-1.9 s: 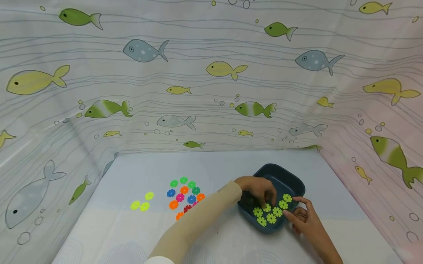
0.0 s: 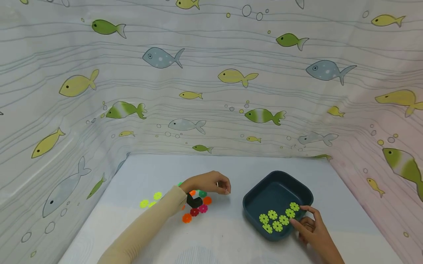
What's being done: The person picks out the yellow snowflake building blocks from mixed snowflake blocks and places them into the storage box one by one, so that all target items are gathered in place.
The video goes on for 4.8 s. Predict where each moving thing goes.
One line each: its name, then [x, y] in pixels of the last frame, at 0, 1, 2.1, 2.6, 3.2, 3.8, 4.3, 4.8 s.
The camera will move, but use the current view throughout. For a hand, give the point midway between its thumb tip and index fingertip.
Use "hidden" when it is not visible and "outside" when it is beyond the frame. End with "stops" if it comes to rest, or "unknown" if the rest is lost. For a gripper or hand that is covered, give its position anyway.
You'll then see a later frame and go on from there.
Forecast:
yellow snowflake block: [157, 196] [157, 196] [157, 196] [158, 195] [159, 195] [163, 193] [172, 191] [182, 188]
left hand: [225, 194] [182, 193] [155, 195] [154, 197] [155, 196] [160, 192] [169, 191] [179, 189]

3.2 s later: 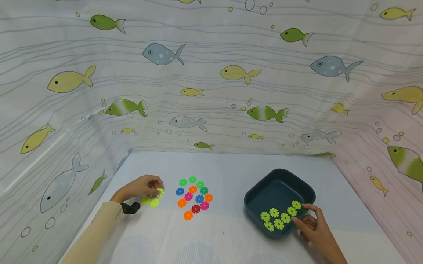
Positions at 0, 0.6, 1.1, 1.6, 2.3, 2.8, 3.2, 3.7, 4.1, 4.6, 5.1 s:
yellow snowflake block: [160, 192] [165, 189] [173, 188] [183, 185] [204, 180] [216, 179] [226, 181] [239, 184] [250, 186] [262, 192] [272, 195]
left hand: [157, 192] [161, 189] [171, 188] [180, 186] [201, 181] [214, 181] [224, 183] [236, 186] [247, 188] [260, 193] [270, 197]

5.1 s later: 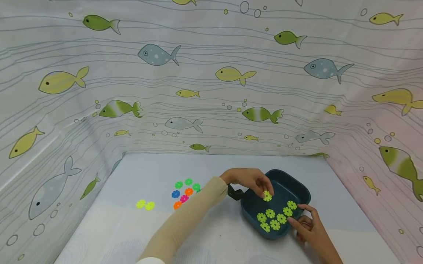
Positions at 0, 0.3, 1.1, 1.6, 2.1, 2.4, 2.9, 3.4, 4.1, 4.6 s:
yellow snowflake block: [267, 196] [272, 199] [279, 203] [277, 206] stops
left hand: [265, 197] [271, 201] [278, 205] [277, 209] [276, 210] [276, 210] [275, 204] [265, 197] [236, 193] [210, 192]

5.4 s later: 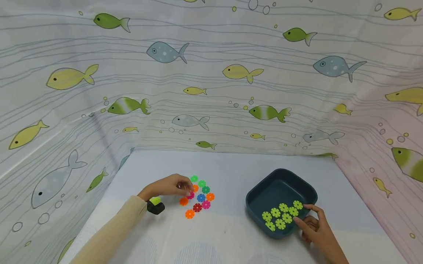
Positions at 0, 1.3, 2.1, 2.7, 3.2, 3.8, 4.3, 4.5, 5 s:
yellow snowflake block: hidden [148, 198] [147, 198] [148, 196] [161, 190] [175, 184] [188, 181] [194, 180] [212, 180]
left hand: [187, 195] [146, 199] [145, 201] [146, 197] [157, 192] [172, 186] [185, 184] [191, 183] [209, 183]

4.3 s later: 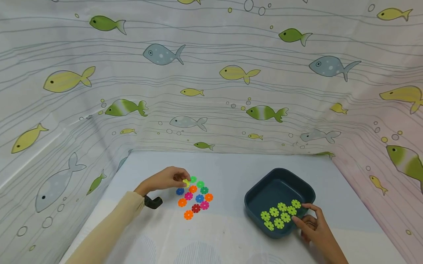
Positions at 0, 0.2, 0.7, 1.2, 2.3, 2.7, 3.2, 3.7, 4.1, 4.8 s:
yellow snowflake block: [186, 183] [192, 182] [210, 181] [225, 181] [259, 187] [271, 188] [280, 191] [285, 195] [286, 196] [287, 199]
left hand: [184, 185] [190, 184] [208, 184] [223, 183] [259, 188] [270, 190] [279, 191] [285, 196] [285, 197] [285, 200]

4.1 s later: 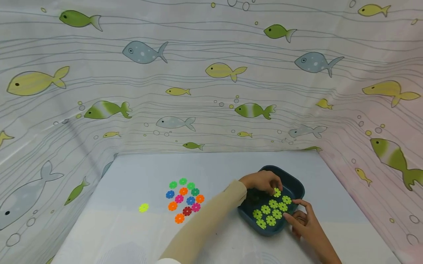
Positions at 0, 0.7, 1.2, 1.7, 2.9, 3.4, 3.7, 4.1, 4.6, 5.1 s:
left hand: [276, 194] [276, 197] [277, 194] [270, 189] [219, 191] [190, 198] [172, 200] [155, 204] [147, 206] [143, 208]

